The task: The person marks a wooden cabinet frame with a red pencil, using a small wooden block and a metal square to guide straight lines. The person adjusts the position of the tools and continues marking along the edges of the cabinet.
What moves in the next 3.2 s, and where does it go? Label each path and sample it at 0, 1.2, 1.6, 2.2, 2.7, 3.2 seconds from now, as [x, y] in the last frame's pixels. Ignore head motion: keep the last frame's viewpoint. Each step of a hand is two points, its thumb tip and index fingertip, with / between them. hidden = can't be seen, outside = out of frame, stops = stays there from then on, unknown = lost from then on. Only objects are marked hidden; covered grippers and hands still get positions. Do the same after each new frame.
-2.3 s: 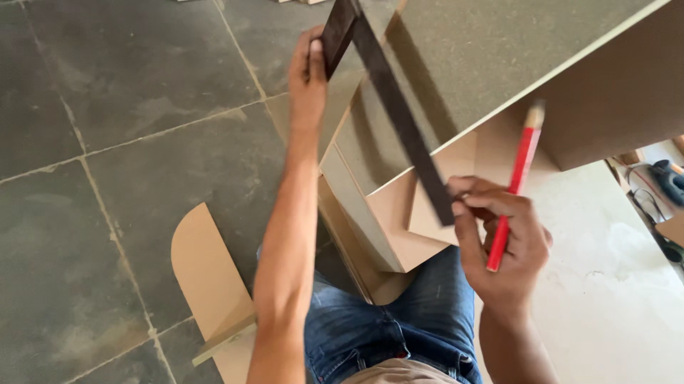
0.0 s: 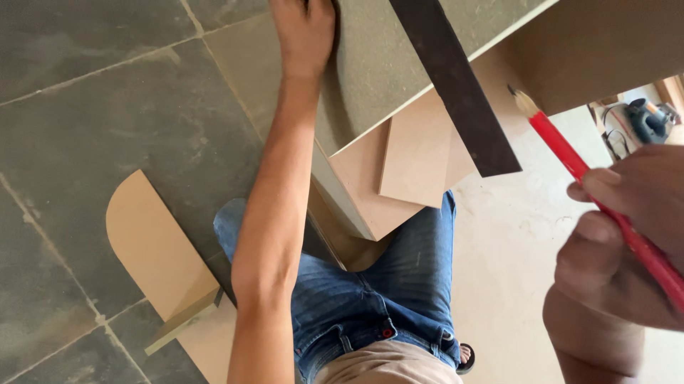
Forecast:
red pencil: [598, 194] [624, 54] [649, 29] outside outside [634, 89]
right hand: [591, 208]/[597, 182] [568, 162]/[574, 129] [598, 199]/[601, 167] [383, 22]/outside [321, 7]/outside [675, 119]/[664, 104]

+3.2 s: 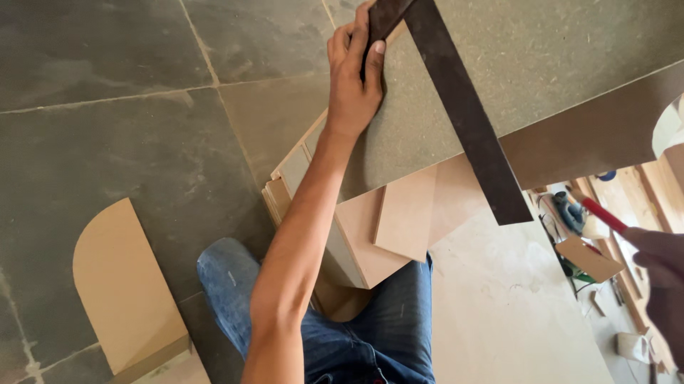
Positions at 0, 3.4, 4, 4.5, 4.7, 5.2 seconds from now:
dark metal try square: [446, 69] [493, 100] [457, 81] [427, 84] [361, 143] [478, 143]
red pencil: [618, 226] [555, 182] [498, 97] [632, 261] [648, 269] [616, 172]
left hand: [378, 46]/[368, 8] [399, 48]/[397, 27] [394, 62]/[389, 25] [355, 60]/[349, 22] [308, 121]/[296, 87] [415, 116]/[426, 57]
right hand: [646, 256]/[637, 242] [553, 197]/[541, 158] [497, 109]/[495, 79] [614, 266]/[618, 235] [641, 272]/[636, 250] [579, 215]/[593, 175]

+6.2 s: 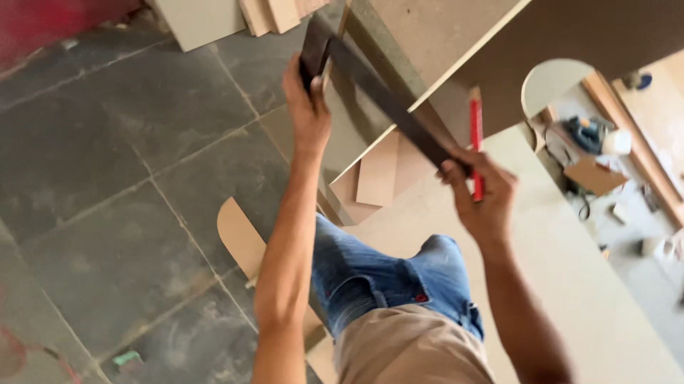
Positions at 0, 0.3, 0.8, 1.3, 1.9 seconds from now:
dark metal try square: [369, 83] [378, 83] [381, 92] [381, 105] [407, 120]
red pencil: [476, 144] [470, 144] [474, 143] [456, 140] [455, 141]
left hand: [316, 76]/[301, 54] [327, 66]/[313, 40] [330, 69]/[317, 42] [326, 75]/[312, 49] [331, 72]/[327, 62]
right hand: [449, 164]/[452, 152] [443, 160]/[446, 154] [442, 158]/[448, 152] [423, 163]/[435, 153] [432, 160]/[441, 151]

